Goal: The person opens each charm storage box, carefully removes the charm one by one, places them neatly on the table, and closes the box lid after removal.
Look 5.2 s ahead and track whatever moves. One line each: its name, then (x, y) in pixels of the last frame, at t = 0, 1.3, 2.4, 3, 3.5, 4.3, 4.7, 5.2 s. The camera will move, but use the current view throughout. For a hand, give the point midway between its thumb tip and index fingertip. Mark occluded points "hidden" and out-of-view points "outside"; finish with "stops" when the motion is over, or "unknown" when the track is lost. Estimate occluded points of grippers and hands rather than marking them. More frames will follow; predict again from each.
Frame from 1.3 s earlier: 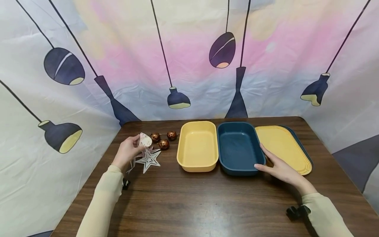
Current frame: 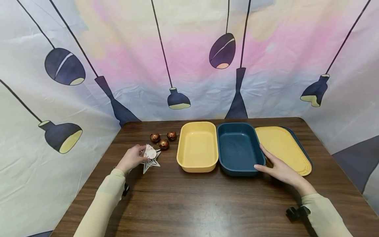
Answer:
left hand: (142, 153) (143, 156) (144, 156) (141, 143) (128, 100) (163, 115) unknown

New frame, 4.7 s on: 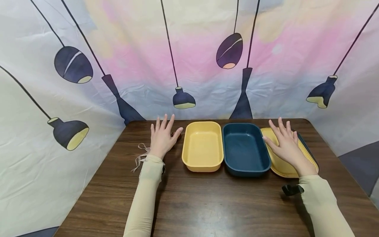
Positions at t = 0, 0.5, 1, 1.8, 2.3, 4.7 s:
yellow box lid: (284, 158) (284, 158) (284, 158) (284, 158) (291, 147) (314, 119)

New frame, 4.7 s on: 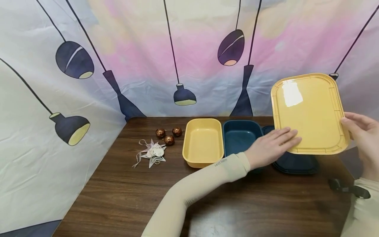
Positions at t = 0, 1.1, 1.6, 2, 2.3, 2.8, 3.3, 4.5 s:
yellow box lid: (309, 115) (243, 102) (215, 116) (206, 130) (203, 136) (203, 139) (204, 140) (200, 141)
left hand: (288, 143) (201, 104) (189, 112) (184, 123) (183, 131) (183, 136) (183, 136) (221, 104)
right hand: (340, 116) (257, 113) (234, 116) (223, 125) (217, 131) (214, 133) (215, 133) (255, 111)

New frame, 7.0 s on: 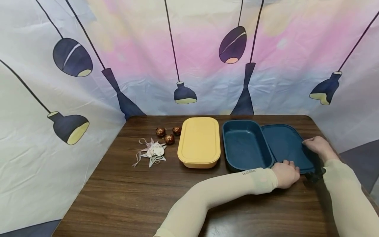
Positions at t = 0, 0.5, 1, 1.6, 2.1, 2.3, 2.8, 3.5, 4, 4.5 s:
dark blue box lid: (288, 147) (288, 147) (297, 140) (308, 107) (311, 96) (292, 98) (267, 113) (258, 136) (249, 144) (249, 149)
left hand: (294, 175) (294, 175) (299, 165) (294, 129) (285, 94) (274, 82) (246, 82) (238, 105) (232, 116) (231, 122)

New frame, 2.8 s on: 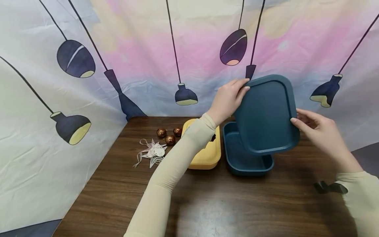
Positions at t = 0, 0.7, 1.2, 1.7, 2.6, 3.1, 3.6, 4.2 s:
dark blue box lid: (266, 115) (258, 138) (249, 146) (249, 151) (248, 143) (247, 143) (246, 144) hidden
left hand: (246, 84) (238, 107) (232, 118) (231, 123) (229, 120) stops
right hand: (291, 115) (274, 132) (264, 141) (262, 146) (260, 137) stops

